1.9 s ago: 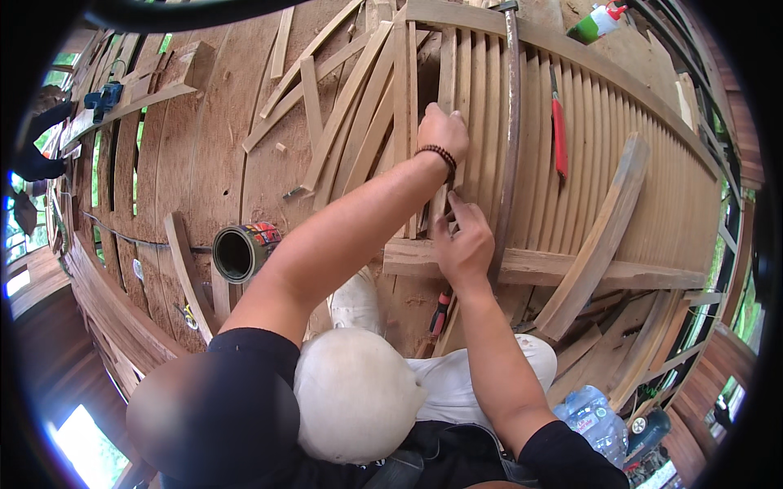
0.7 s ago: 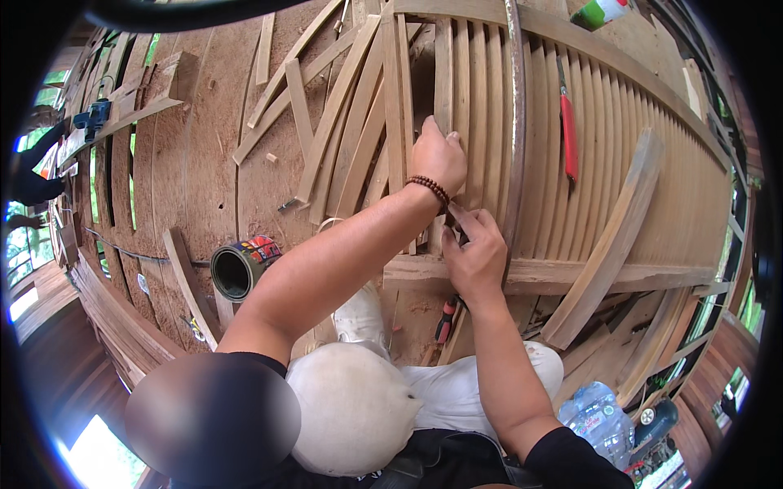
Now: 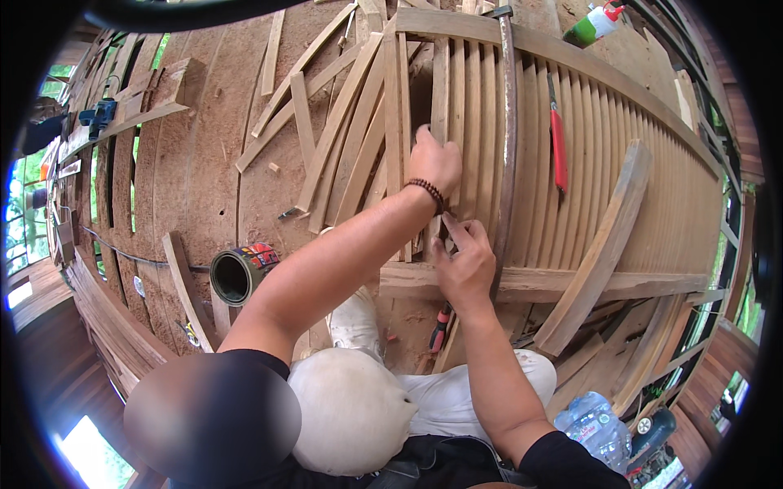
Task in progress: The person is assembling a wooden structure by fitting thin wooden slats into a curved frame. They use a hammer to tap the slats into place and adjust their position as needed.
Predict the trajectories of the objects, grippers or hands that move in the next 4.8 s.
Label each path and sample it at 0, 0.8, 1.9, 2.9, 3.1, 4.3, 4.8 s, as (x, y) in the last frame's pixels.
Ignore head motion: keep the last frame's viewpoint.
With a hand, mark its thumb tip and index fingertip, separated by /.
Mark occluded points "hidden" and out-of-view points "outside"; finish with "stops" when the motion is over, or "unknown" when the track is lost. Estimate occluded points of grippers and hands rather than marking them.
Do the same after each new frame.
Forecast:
thin wooden slat: (439, 147) (438, 149) (439, 148) (433, 147) (435, 147) (437, 163) (440, 170)
left hand: (447, 136)/(429, 130) (459, 194)/(424, 173) (440, 56)/(438, 50) (446, 66)/(425, 62) (446, 65)/(422, 61) (454, 81)/(437, 79) (455, 88)/(445, 82)
right hand: (440, 242)/(448, 214) (438, 249)/(445, 234) (434, 246)/(443, 230) (433, 247)/(442, 220) (433, 248)/(441, 220) (480, 227)/(471, 212) (459, 245)/(453, 227)

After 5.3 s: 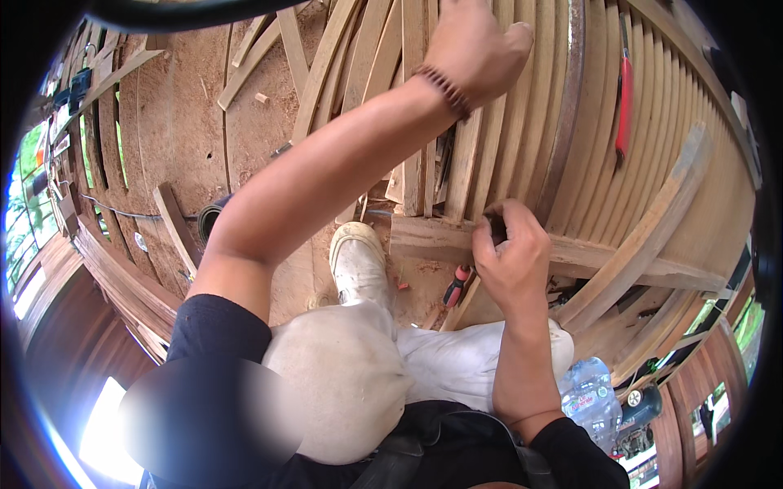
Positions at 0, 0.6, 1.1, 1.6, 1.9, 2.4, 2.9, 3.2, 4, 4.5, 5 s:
wide wooden board: (416, 153) (410, 64) (419, 69) (427, 69) (430, 65) (431, 66) (435, 73) (436, 75) (435, 65) stops
left hand: (503, 14)/outside (411, 48)/(405, 63) (433, 41)/(417, 50) (444, 44)/(421, 53) (445, 44)/(424, 52) (443, 43)/(429, 53) (451, 46)/(436, 50) (455, 42)/(435, 51) (453, 46)/(436, 54) (453, 49)/(433, 55) (449, 66)/(434, 54)
right hand: (489, 222)/(494, 214) (469, 195)/(479, 183) (461, 197)/(474, 183) (461, 199)/(475, 164) (461, 199)/(473, 165) (464, 196)/(472, 165) (472, 195)/(471, 162) stops

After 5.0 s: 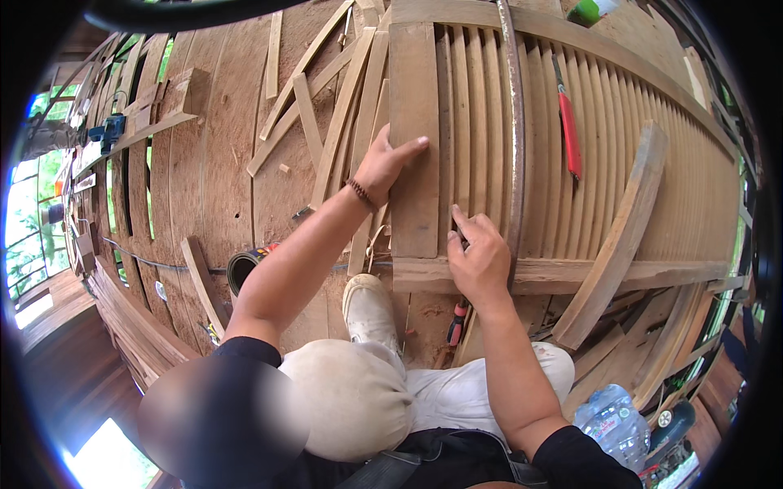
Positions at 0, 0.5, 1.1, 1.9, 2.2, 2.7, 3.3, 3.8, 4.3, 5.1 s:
wide wooden board: (416, 137) (416, 139) (428, 132) (427, 134) (428, 125) (436, 140) (420, 139) (416, 149) (411, 155) (410, 135)
left hand: (426, 135)/(417, 127) (431, 139)/(418, 137) (440, 144)/(410, 141) (444, 154)/(432, 141) (437, 156)/(432, 144) (442, 151)/(433, 141) (433, 179)/(420, 172) (414, 187)/(409, 186) (429, 218)/(414, 203) (403, 89)/(416, 104)
right hand: (456, 235)/(455, 208) (446, 244)/(450, 231) (285, 168)/(296, 163) (350, 159)/(353, 158) (357, 138)/(359, 134) (470, 156)/(478, 156) (516, 225)/(522, 241) (514, 224)/(520, 239) (507, 224)/(516, 233) (566, 237)/(586, 227)

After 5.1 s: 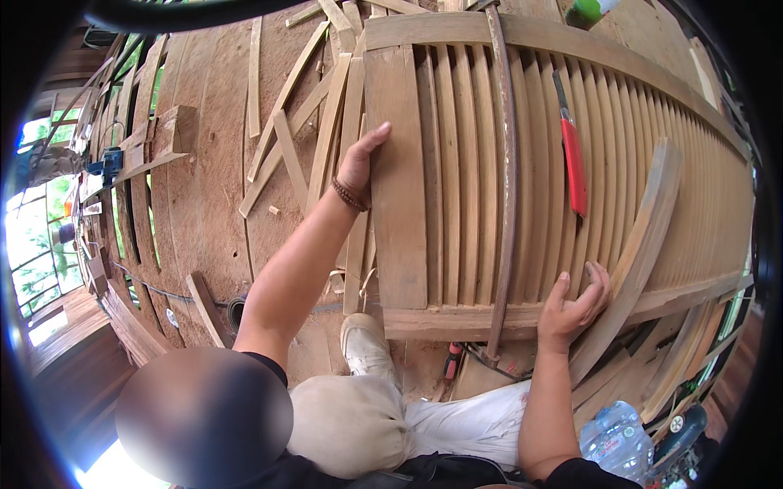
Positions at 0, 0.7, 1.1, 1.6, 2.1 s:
left hand: (385, 124)/(402, 137) (391, 130)/(403, 141) (388, 137)/(394, 154) (383, 149)/(387, 163) (408, 250)/(393, 243)
right hand: (567, 275)/(588, 264) (563, 272)/(593, 257) (563, 226)/(594, 203) (558, 213)/(581, 182) (574, 215)/(587, 194)

